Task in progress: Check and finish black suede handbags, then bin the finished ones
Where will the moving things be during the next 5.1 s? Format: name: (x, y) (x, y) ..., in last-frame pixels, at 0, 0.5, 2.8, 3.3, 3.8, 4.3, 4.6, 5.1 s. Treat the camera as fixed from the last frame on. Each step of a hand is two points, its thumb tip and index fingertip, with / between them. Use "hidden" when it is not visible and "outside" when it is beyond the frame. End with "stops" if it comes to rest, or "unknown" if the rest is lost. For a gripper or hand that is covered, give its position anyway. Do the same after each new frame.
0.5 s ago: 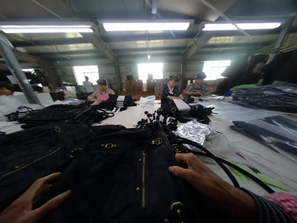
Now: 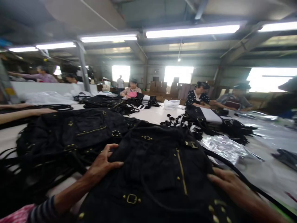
black suede handbag: (155, 180) (154, 171) hidden hidden hidden hidden hidden hidden
black suede handbag: (79, 131) (79, 131) hidden hidden (151, 178) (153, 174) (152, 175) (155, 181)
left hand: (126, 159)/(119, 145) (101, 151)/(101, 153) unknown

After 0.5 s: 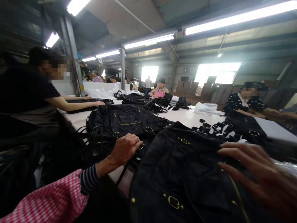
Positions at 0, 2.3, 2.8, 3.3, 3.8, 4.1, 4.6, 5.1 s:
black suede handbag: (125, 123) hidden hidden (183, 184) (184, 181) (182, 181) (191, 189) (197, 189)

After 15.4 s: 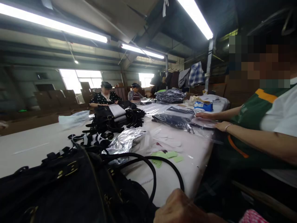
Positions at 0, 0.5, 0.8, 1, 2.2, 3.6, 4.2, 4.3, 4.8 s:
black suede handbag: (65, 192) (53, 208) outside outside outside outside outside outside outside

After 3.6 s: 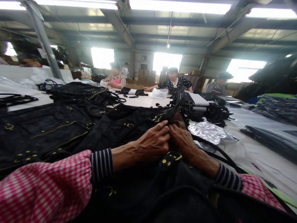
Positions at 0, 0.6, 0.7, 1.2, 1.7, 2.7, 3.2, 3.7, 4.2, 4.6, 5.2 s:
black suede handbag: (139, 170) (132, 149) (132, 147) (135, 140) (137, 145) (135, 166) (140, 167) (137, 165) (127, 163) (121, 162) (130, 165)
small green paper tag: hidden hidden hidden hidden (278, 190) outside (185, 136) (172, 130) (173, 129) (168, 137) hidden
left hand: (167, 145)/(164, 144) (167, 135)/(166, 134) (166, 135)/(163, 134) (163, 132)/(162, 135) (159, 132)/(159, 136) (169, 134)/(165, 136) (169, 134)/(166, 136) (171, 144)/(168, 148) (168, 142)/(168, 145) (172, 138)/(168, 143) (175, 138)/(167, 143)
right hand: (172, 132)/(168, 130) (174, 140)/(172, 138) (174, 139)/(172, 136) (233, 150)/(228, 149) (294, 201)/(294, 204) outside (188, 133)/(187, 128) (177, 131)/(174, 126) (178, 130)/(176, 124) (172, 136)/(171, 131) (170, 135)/(169, 136)

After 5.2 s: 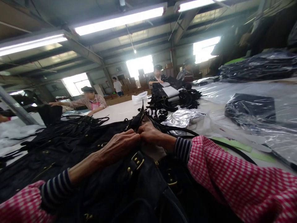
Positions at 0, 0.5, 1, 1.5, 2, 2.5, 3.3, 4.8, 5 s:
black suede handbag: (125, 180) (126, 168) (133, 156) (134, 155) (134, 158) (135, 162) (129, 165) (130, 170) (130, 168)
black strap bundle with white wrap: hidden hidden hidden hidden hidden hidden hidden (210, 148) (201, 143)
left hand: (138, 141)/(133, 148) (138, 141)/(135, 146) (141, 127)/(141, 130) (135, 133)/(135, 134) (137, 134)/(137, 135) stops
right hand: (141, 138)/(139, 139) (140, 143)/(140, 144) (143, 144)/(140, 129) (165, 141)/(161, 138) (211, 130)/(213, 132) (225, 143)/(232, 148) (225, 140)/(232, 143) (225, 158)/(223, 165) (212, 152)/(213, 159)

